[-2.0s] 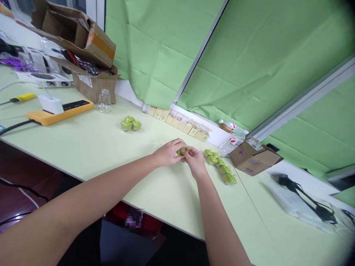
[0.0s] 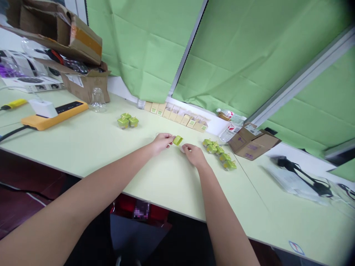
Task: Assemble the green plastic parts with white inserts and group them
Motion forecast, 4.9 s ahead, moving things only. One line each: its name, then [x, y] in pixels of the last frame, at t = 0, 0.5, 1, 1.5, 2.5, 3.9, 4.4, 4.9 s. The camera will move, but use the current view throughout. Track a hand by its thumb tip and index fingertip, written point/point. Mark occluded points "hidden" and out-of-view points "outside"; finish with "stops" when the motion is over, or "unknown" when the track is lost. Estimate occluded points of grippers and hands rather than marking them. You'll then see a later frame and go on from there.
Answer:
white insert: [183, 149] [185, 144] [183, 141] [182, 140] [182, 139] stops
right hand: [184, 147]/[182, 150] [183, 142]/[183, 141] [185, 140]/[187, 139] [182, 141]/[185, 139] [183, 141]/[185, 137] [178, 139]/[181, 136] [177, 139]/[182, 135] [180, 138]/[184, 135]

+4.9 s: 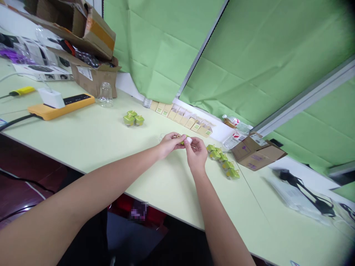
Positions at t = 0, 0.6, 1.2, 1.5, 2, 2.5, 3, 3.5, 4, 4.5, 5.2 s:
left hand: [187, 136]/[181, 138] [188, 135]/[183, 137] [188, 134]/[183, 137] [188, 135]/[183, 137] [187, 136]/[183, 138] [184, 132]/[185, 136] [183, 130]/[188, 135] [185, 133]/[183, 136] [186, 134]/[182, 138] [184, 135]/[182, 139] [184, 138]/[182, 139]

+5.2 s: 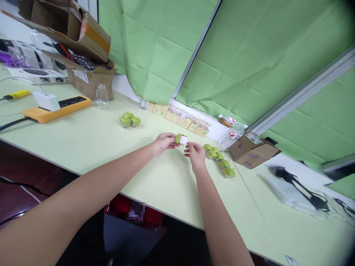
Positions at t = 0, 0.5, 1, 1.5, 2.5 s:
right hand: [188, 142]/[188, 144] [191, 141]/[188, 141] [190, 142]/[189, 137] [182, 146]/[187, 136] [181, 145]/[179, 141]

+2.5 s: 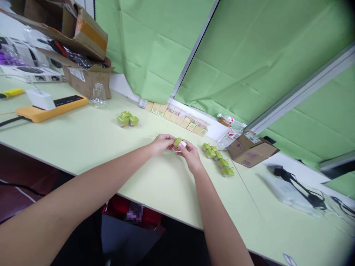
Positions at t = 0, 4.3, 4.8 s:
green plastic part: [177, 142] [186, 147] [188, 148]
white insert: [183, 145] [191, 147] [192, 147]
right hand: [179, 144]/[178, 140] [188, 142]/[187, 146] [187, 142]/[186, 146]

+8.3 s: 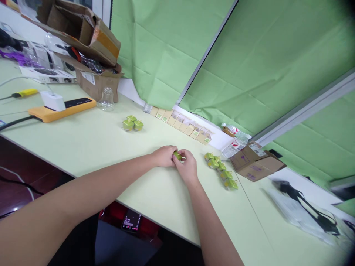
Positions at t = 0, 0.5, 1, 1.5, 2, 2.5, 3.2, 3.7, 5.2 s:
green plastic part: [177, 156] [172, 151] [156, 140] [142, 130] stops
green plastic part: [232, 184] [232, 184] [232, 184] [212, 175] [192, 166] [173, 157] [187, 155] [178, 158] [177, 157]
left hand: [177, 163]/[177, 156] [174, 153]/[172, 149] [149, 131]/[145, 127] [171, 151]/[172, 148] [171, 156]/[172, 154] [178, 167]/[180, 158] [172, 152]/[170, 145] [178, 161]/[191, 156] [180, 163]/[191, 157]
right hand: [175, 155]/[178, 153] [180, 154]/[180, 151] [182, 154]/[182, 153] [225, 166]/[234, 167] [209, 163]/[219, 161] [176, 156]/[176, 155] [189, 149]/[190, 152] [182, 154]/[180, 152] [179, 154]/[178, 158]

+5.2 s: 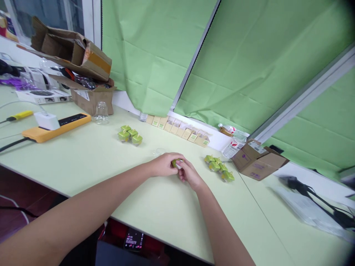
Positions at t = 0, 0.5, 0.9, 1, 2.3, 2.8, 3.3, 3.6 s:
left hand: [177, 170]/[188, 163] [179, 170]/[189, 166] [181, 171]/[187, 162] [182, 171]/[187, 162] [180, 170]/[183, 158] stops
right hand: [176, 161]/[176, 164] [177, 160]/[176, 165] [177, 161]/[175, 165] [177, 162]/[176, 165] [182, 165]/[178, 165] [181, 167]/[178, 164] [181, 167]/[178, 163] [180, 163]/[179, 160]

